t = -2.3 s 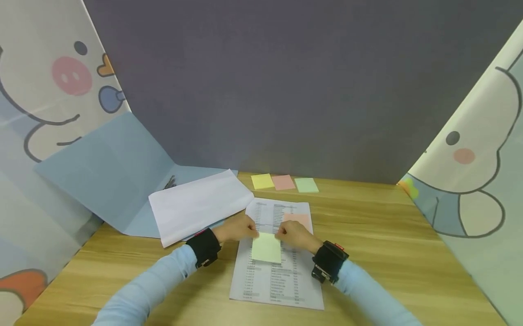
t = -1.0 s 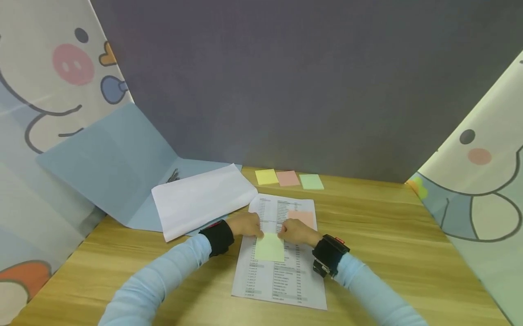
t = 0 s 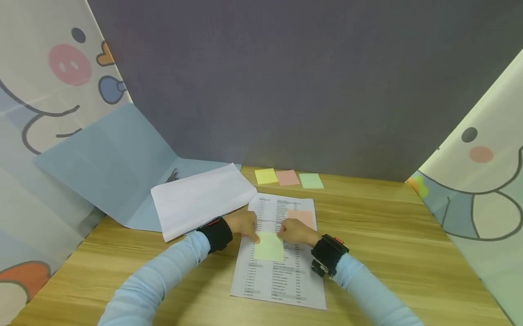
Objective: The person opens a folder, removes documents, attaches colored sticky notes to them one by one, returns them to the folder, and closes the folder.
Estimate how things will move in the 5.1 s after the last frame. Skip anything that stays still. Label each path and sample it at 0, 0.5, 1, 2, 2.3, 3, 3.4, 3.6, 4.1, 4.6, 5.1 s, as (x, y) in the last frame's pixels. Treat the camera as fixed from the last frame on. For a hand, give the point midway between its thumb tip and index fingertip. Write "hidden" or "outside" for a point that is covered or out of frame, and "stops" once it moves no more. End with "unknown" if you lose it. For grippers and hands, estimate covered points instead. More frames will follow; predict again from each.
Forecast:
right hand: (280, 241) (270, 236) (272, 238) (283, 239) (278, 239) (270, 228) (276, 231) (279, 234) (277, 232) (273, 234) (282, 235)

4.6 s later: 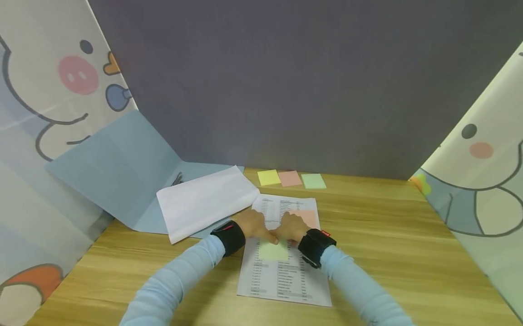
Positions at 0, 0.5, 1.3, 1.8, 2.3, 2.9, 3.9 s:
left hand: (266, 242) (259, 238) (261, 244) (253, 241) (167, 190) (156, 203) unknown
right hand: (277, 234) (285, 234) (277, 237) (285, 238) (336, 234) (322, 242) unknown

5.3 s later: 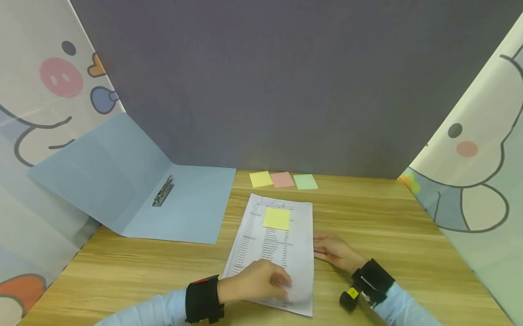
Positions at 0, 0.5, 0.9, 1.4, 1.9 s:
left hand: (290, 296) (264, 296) (263, 289) (192, 225) (187, 240)

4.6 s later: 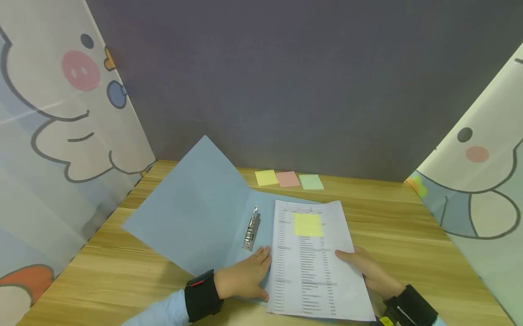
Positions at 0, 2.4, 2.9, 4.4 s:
right hand: (336, 253) (339, 253) (314, 239) (275, 249)

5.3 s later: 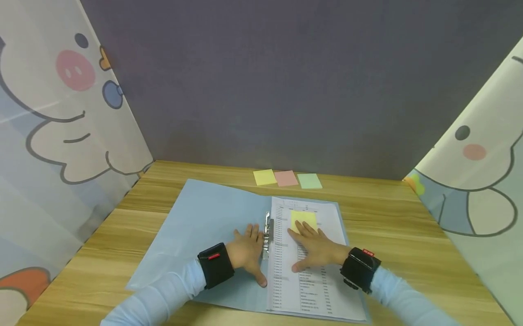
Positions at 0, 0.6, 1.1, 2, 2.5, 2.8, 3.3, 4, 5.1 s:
left hand: (264, 264) (260, 251) (268, 216) (267, 215) (268, 221) (267, 234) (264, 246) stops

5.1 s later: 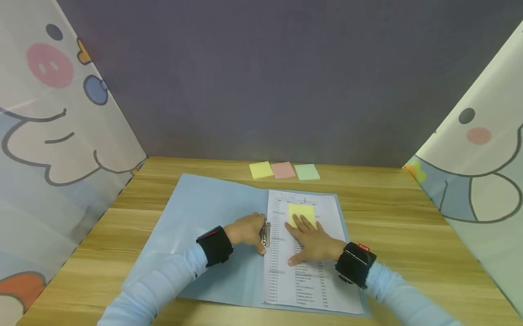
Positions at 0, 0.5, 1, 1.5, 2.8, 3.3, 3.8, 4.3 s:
left hand: (264, 242) (265, 241) (248, 230) (162, 201) (165, 206) (155, 209) (159, 208) (173, 186)

